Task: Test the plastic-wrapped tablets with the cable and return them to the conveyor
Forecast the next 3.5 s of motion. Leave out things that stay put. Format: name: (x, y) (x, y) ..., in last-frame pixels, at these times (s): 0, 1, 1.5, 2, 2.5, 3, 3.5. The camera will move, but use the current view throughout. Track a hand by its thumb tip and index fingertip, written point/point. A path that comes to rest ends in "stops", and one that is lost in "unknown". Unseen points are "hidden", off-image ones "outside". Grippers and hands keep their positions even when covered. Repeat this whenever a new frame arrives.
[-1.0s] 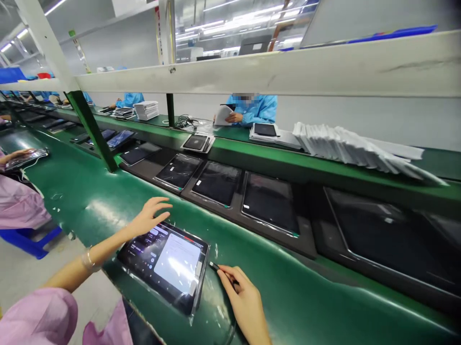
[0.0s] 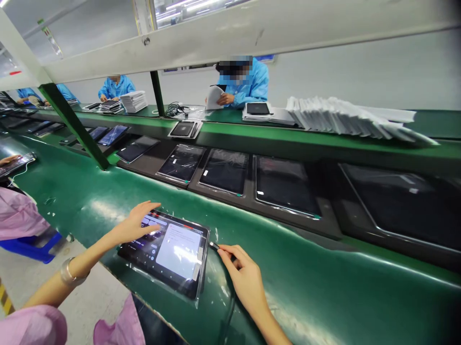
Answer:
plastic-wrapped tablet: (167, 251) (118, 230) (107, 229) (109, 228) (119, 234) (170, 253) (168, 254)
black test cable: (218, 248) (187, 285) (149, 292) (141, 283) (145, 281) (225, 294) (221, 306)
left hand: (160, 225)/(162, 204) (151, 197)/(150, 193) (102, 192)/(97, 192) (81, 203)/(88, 208) (87, 210)/(93, 210) (150, 275)/(157, 250) (150, 289)/(163, 263)
right hand: (220, 249)/(218, 250) (186, 289)/(183, 289) (139, 250)/(140, 255) (129, 240)/(131, 247) (143, 237)/(147, 247) (215, 253)/(217, 265) (219, 252)/(215, 267)

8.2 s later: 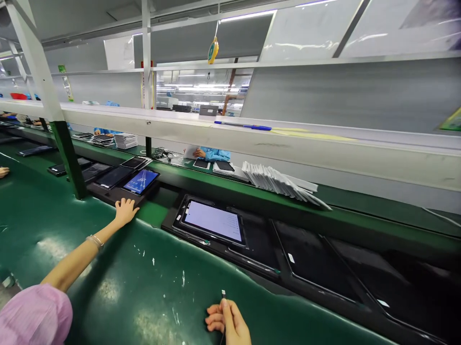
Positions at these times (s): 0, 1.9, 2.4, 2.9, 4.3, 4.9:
black test cable: (223, 311) (232, 248) (228, 248) (215, 256) (177, 232) (193, 290)
black foam tray: (121, 192) hidden hidden (96, 286) (95, 276) (99, 286)
plastic-wrapped tablet: (115, 176) hidden hidden (138, 233) (148, 229) (148, 238)
plastic-wrapped tablet: (141, 181) hidden hidden (132, 315) (134, 306) (136, 323)
right hand: (224, 299)/(213, 309) (246, 209)/(244, 211) (241, 212)/(242, 215) (237, 217)/(236, 221) (175, 219)/(179, 228) (189, 231)/(188, 234)

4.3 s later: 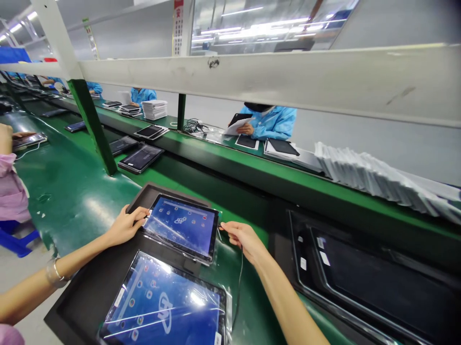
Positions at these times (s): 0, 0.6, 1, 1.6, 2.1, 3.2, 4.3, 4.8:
black test cable: (241, 268) outside stops
black foam tray: (126, 264) (131, 269) (121, 317) (130, 330) stops
plastic-wrapped tablet: (181, 225) (180, 230) (185, 280) (190, 291) stops
plastic-wrapped tablet: (166, 307) (168, 318) outside outside stops
left hand: (144, 218)/(150, 215) (143, 200)/(149, 187) (145, 226)/(152, 210) outside (171, 310)/(186, 301) outside outside outside
right hand: (219, 222)/(221, 230) (239, 243)/(234, 240) (204, 297)/(209, 251) outside outside outside outside outside/(269, 333)

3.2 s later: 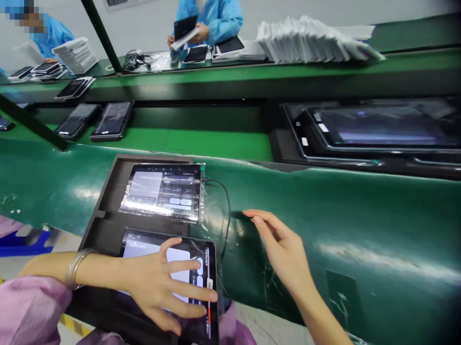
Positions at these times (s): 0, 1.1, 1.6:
left hand: (178, 338)/(196, 313) (180, 263)/(189, 237) (182, 240)/(183, 220)
right hand: (254, 216)/(245, 216) (244, 202)/(236, 203) (230, 188)/(224, 187)

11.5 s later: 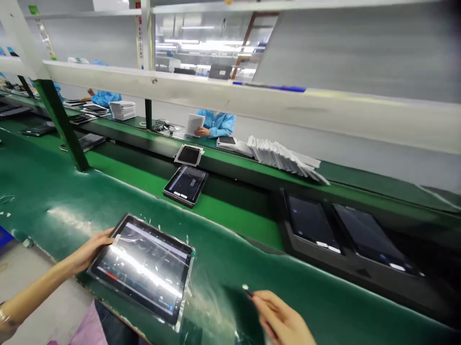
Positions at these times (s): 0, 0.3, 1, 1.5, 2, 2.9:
black test cable: (249, 294) (206, 310) (187, 269) (185, 267) (195, 295) (196, 299)
plastic-wrapped tablet: (144, 266) (135, 274) (138, 276) (140, 269) (140, 270) (136, 271)
left hand: (119, 235)/(124, 231) (107, 277)/(110, 229) (105, 247)/(102, 232) (131, 273)/(124, 225) (128, 272)/(121, 228) (137, 310)/(150, 271)
right hand: (255, 294)/(249, 302) (184, 269)/(185, 285) (178, 265)/(181, 280) stops

